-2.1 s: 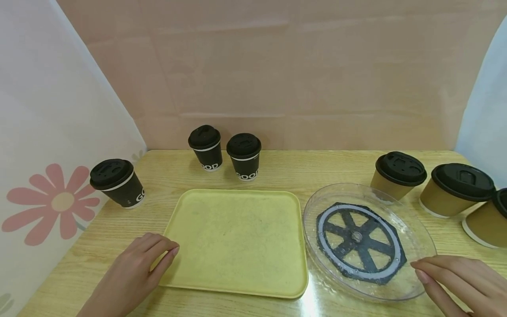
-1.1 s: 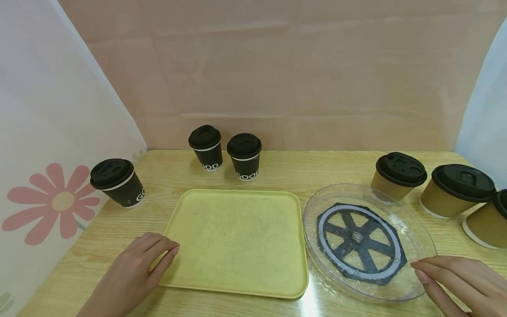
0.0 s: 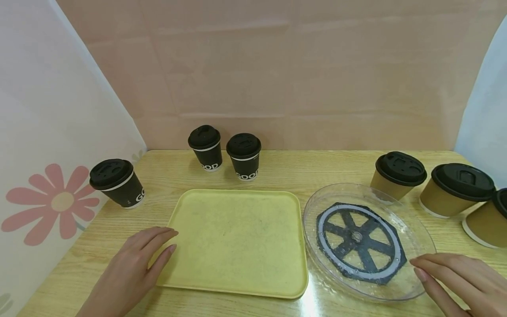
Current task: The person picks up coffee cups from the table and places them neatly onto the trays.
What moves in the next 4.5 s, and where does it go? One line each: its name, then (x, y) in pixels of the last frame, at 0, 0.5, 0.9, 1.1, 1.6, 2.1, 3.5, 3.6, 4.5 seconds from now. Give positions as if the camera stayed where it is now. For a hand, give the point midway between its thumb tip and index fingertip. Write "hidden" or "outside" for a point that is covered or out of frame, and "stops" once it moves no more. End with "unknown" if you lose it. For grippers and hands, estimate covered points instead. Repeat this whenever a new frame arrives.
left hand: (179, 243) (175, 240) (170, 239) (169, 239) (168, 239) (169, 245) (172, 250) stops

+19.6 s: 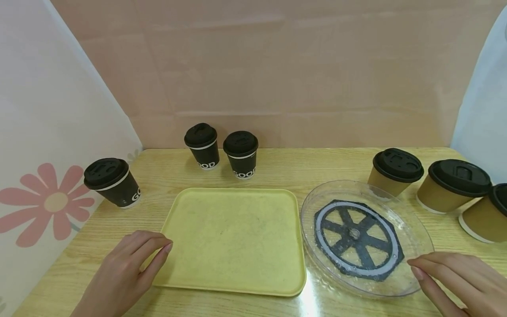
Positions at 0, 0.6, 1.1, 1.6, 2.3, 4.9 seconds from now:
left hand: (171, 254) (173, 255) (172, 254) (172, 254) (172, 255) (159, 247)

